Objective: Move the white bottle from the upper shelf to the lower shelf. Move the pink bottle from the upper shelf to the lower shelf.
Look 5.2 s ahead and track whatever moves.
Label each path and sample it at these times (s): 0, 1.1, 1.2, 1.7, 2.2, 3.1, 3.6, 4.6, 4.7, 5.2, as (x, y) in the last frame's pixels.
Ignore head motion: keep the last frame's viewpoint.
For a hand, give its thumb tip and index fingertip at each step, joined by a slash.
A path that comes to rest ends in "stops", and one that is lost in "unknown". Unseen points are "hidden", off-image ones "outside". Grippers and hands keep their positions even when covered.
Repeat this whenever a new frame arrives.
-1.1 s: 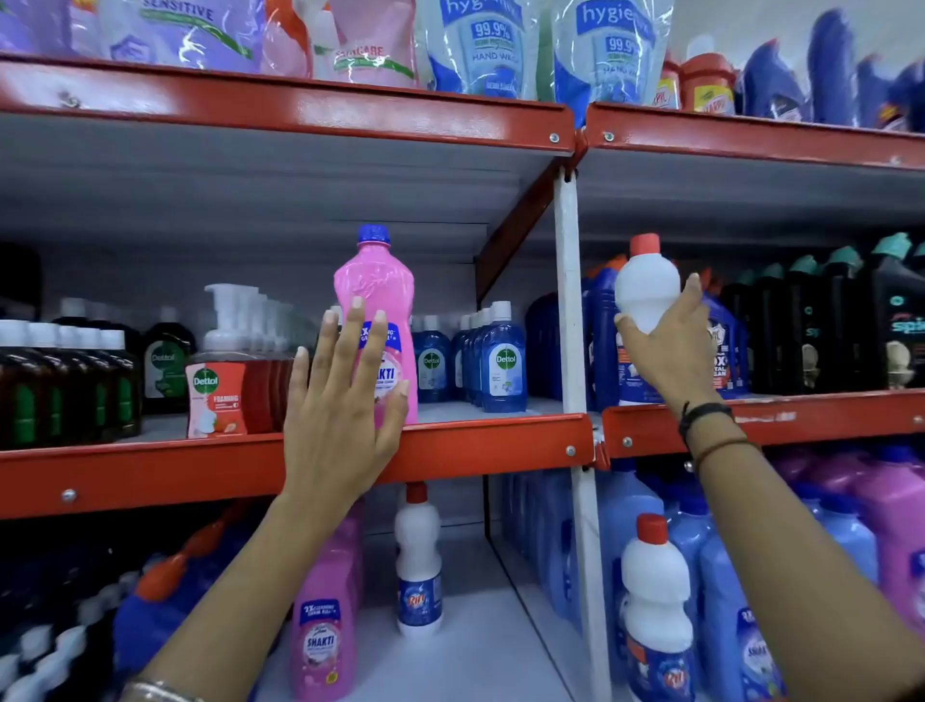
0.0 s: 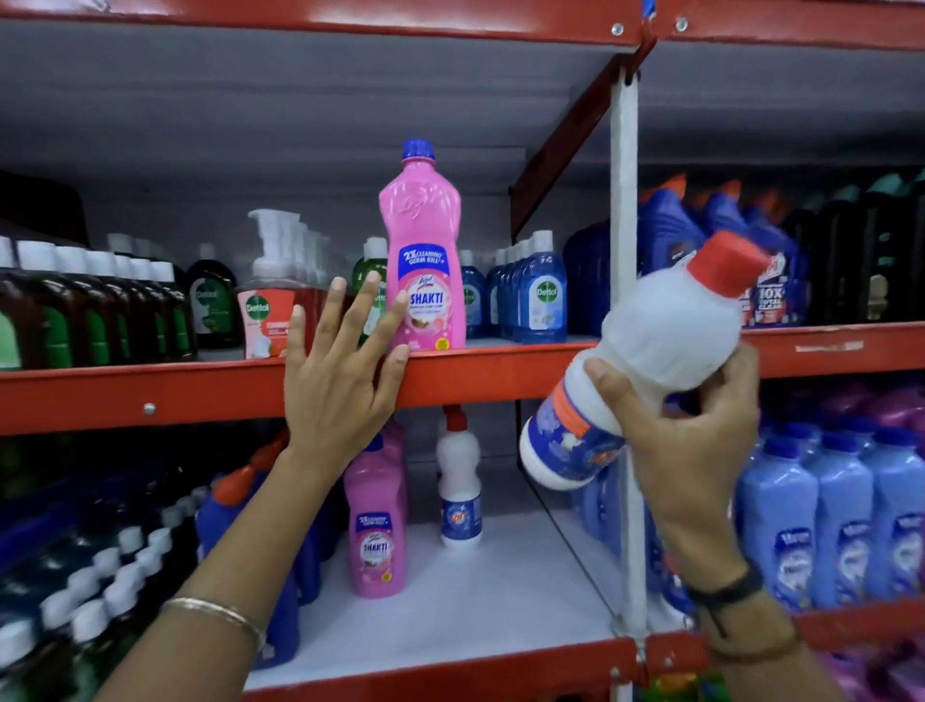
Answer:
white bottle with red cap: (643, 362) (460, 501) (460, 503) (448, 496) stops
white bottle with red cap: (673, 582) (673, 582) (673, 582) (673, 582) (693, 528) (504, 539) (468, 547) (459, 546) stops
pink Shakti bottle with blue cap: (422, 249) (422, 249) (422, 249) (422, 249) (422, 249) (422, 249) (422, 249) (422, 246) (425, 246) (527, 222)
left hand: (402, 343)/(395, 293) (399, 341)/(394, 292) (399, 341)/(394, 292) (399, 341)/(394, 292) (398, 341)/(393, 292) (397, 340)/(390, 291) (399, 341)/(392, 292) (290, 360)/(275, 306) stops
right hand: (608, 361)/(684, 332) (432, 495)/(484, 480) (433, 493)/(486, 480) (470, 481)/(521, 463) (666, 522)/(725, 507) (479, 532)/(535, 492) (447, 538)/(499, 504) (367, 284)/(462, 258) (376, 280)/(462, 259) (426, 264)/(510, 243)

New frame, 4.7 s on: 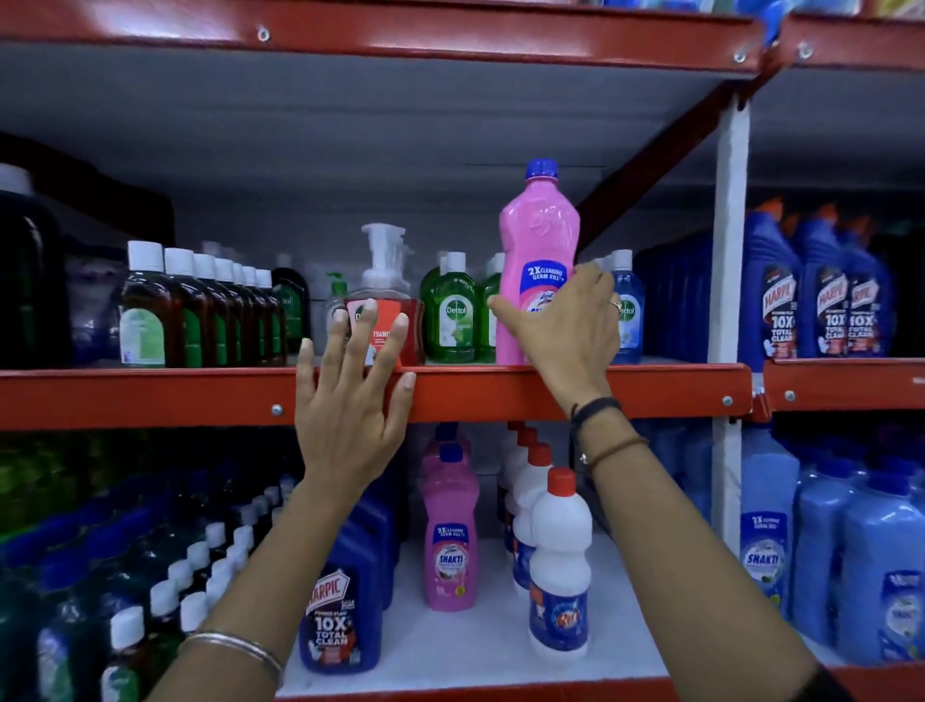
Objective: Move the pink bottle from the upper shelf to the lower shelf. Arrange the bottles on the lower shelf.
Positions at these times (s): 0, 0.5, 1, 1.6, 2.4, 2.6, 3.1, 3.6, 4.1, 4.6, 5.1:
pink Shakti bottle with blue cap: (538, 263) (688, 246) (488, 533) (448, 555) (452, 561) stops
left hand: (406, 370)/(393, 314) (407, 370)/(397, 313) (409, 370)/(400, 315) (409, 370)/(401, 317) (528, 547)/(536, 511) (514, 569)/(535, 543) (507, 568)/(539, 547) (404, 569)/(422, 543) (415, 572)/(436, 539) (298, 611)/(305, 563) (249, 604)/(296, 552)
right hand: (490, 295)/(570, 277) (588, 283)/(653, 265) (430, 573)/(510, 531) (407, 587)/(480, 558) (645, 568)/(601, 546) (657, 565)/(582, 565) (650, 561)/(577, 566) (536, 607)/(498, 575) (532, 586)/(483, 565) (425, 635)/(413, 591) (430, 584)/(377, 577)

